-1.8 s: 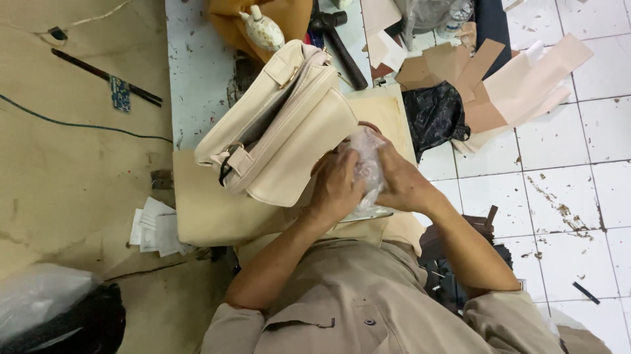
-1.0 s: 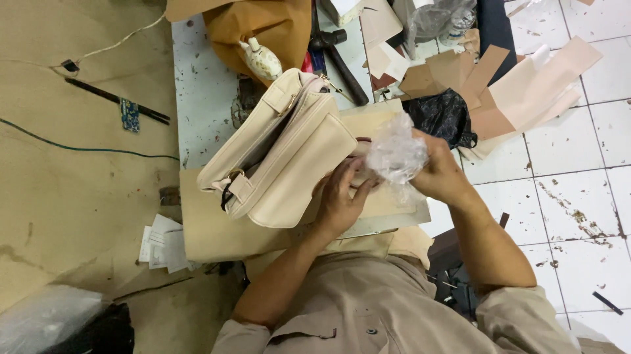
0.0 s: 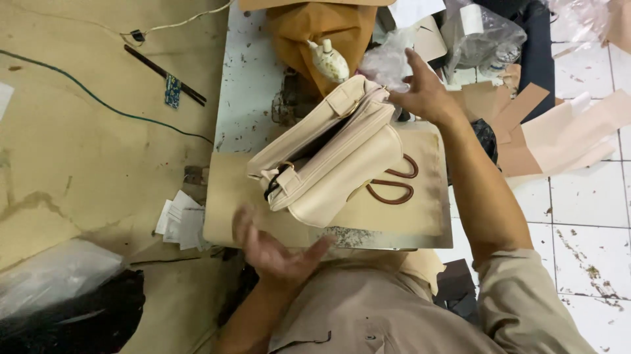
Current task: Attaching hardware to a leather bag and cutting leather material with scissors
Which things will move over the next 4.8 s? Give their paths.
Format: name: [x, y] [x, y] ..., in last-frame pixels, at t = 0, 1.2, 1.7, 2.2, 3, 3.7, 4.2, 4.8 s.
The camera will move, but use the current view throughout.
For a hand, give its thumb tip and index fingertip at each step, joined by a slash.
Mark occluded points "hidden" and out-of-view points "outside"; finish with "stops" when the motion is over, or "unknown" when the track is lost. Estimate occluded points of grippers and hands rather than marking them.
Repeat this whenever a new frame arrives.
cream leather handbag: [325, 152] [401, 185] [542, 258] outside [587, 266] [208, 130] [213, 91] [221, 95]
small clear plastic bag: [387, 63] [385, 106] stops
left hand: [332, 237]/[258, 221] [313, 277]/[229, 191] [434, 289]/[400, 182] [505, 315]/[529, 253] [393, 244]/[394, 210] [214, 158]/[144, 127] [222, 115]/[158, 90] [223, 140]/[148, 119]
right hand: [387, 96]/[409, 50] [485, 219]/[536, 123] unknown

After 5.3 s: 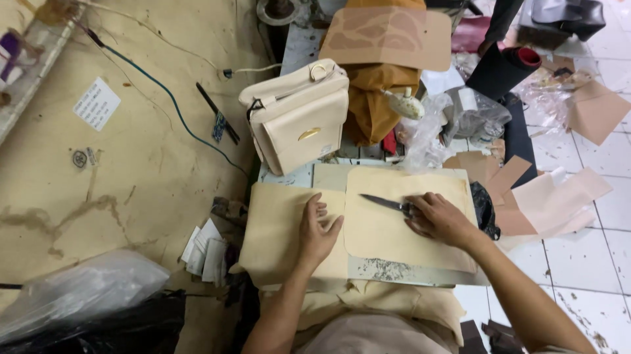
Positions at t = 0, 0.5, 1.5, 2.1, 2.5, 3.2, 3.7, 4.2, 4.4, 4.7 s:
scissors with red-brown handles: [404, 207] [437, 219] [466, 229] [483, 232] [470, 225] [460, 210] [452, 205] [454, 200] stops
cream leather panel with rounded corners: [404, 221] [404, 221] [401, 218] [422, 213] [392, 230] stops
left hand: [341, 219]/[318, 195] [346, 210]/[327, 190] [348, 212]/[342, 214] [393, 210]/[383, 205] [357, 225]/[346, 223] [359, 223]/[347, 218] [341, 226]/[332, 214] [343, 225]/[329, 216] [337, 230]/[330, 219] [336, 228]/[329, 218]
right hand: [411, 222]/[405, 197] [436, 238]/[439, 212] [453, 244]/[473, 227] [473, 239]/[485, 229] [463, 238]/[473, 229] [457, 223]/[464, 212] [447, 215]/[457, 205] [450, 209]/[458, 201] stops

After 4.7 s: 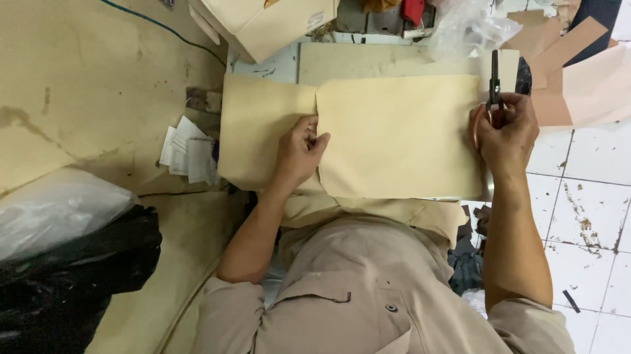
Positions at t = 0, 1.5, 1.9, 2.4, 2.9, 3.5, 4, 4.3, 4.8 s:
scissors with red-brown handles: [493, 98] [492, 99] [492, 98] [492, 98] [499, 96] [469, 250] [494, 217] [498, 182] [488, 173]
left hand: [327, 135]/[320, 122] [328, 87]/[326, 88] [328, 83]/[323, 89] [326, 82]/[323, 89] [350, 98]/[353, 77] [441, 168]/[454, 132] [315, 177]/[313, 182] [323, 196]/[320, 192] [322, 186]/[319, 187]
right hand: [485, 110]/[498, 101] [482, 108]/[496, 100] [482, 109]/[496, 100] [483, 110]/[496, 100] [483, 110]/[505, 104] [486, 262]/[454, 241] [474, 223]/[478, 225] [471, 187]/[496, 186] [466, 180]/[487, 178]

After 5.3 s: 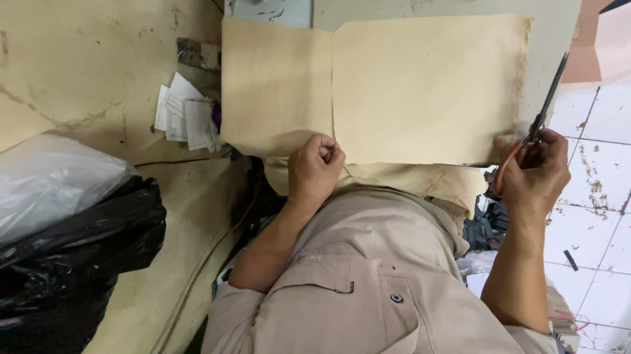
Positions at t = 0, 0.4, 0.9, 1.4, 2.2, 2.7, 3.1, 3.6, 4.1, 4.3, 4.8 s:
scissors with red-brown handles: [533, 133] [532, 192] [475, 225] [468, 202] [472, 202] [468, 205] [466, 202] [467, 199] [484, 194] [484, 195] [502, 190]
cream leather panel with rounded corners: [427, 90] [421, 90] [421, 90] [421, 90] [425, 94] [412, 84] [404, 89] stops
left hand: [337, 150]/[334, 150] [411, 128]/[425, 97] [492, 127]/[517, 97] [491, 126]/[515, 95] [479, 21]/[474, 19] [468, 162]/[478, 148] [494, 125]/[519, 90] [489, 128]/[517, 92] [486, 129]/[508, 89] stops
right hand: [503, 139]/[531, 136] [528, 199]/[508, 190] [494, 233]/[459, 213] [476, 208]/[447, 196] [477, 208]/[454, 199] [473, 211]/[449, 201] [471, 209]/[447, 198] [468, 208]/[449, 197] [487, 202]/[463, 196] [486, 202]/[465, 197] [505, 194]/[481, 200]

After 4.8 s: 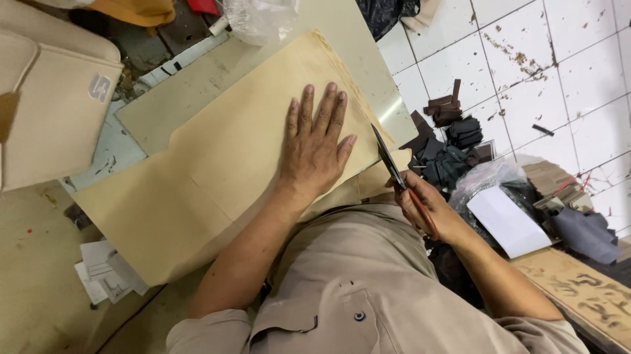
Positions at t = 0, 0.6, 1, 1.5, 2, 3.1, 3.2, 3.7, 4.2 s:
scissors with red-brown handles: [399, 182] [398, 173] [399, 172] [403, 173] [394, 161] [390, 150] [389, 149] [379, 133] [374, 129]
left hand: [354, 137]/[343, 95] [353, 139]/[340, 96] [354, 139]/[339, 96] [354, 139]/[334, 95] stops
right hand: [402, 187]/[391, 198] [399, 180]/[392, 184] [397, 180]/[395, 184] [400, 185]/[399, 185] [395, 170]/[392, 180] [385, 161]/[386, 167] [384, 159]/[385, 167] [378, 138]/[376, 156] [373, 135]/[374, 156]

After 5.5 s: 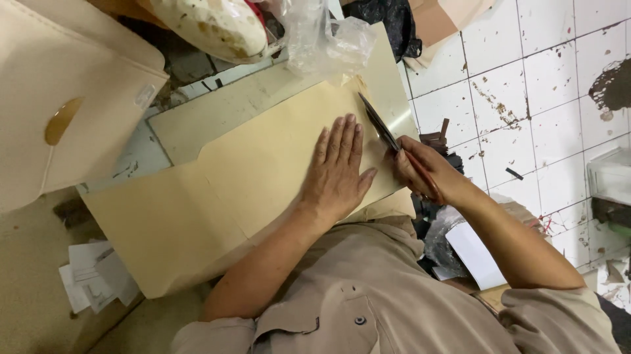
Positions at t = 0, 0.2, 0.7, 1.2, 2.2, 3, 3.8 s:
scissors with red-brown handles: [395, 147] [396, 141] [402, 129] [401, 123] [406, 119] [406, 102] [408, 83]
right hand: [395, 151]/[393, 167] [394, 144]/[391, 159] [400, 131]/[396, 146] [393, 128]/[398, 141] [402, 123]/[401, 136] [394, 106]/[395, 119] [403, 101]/[405, 98]

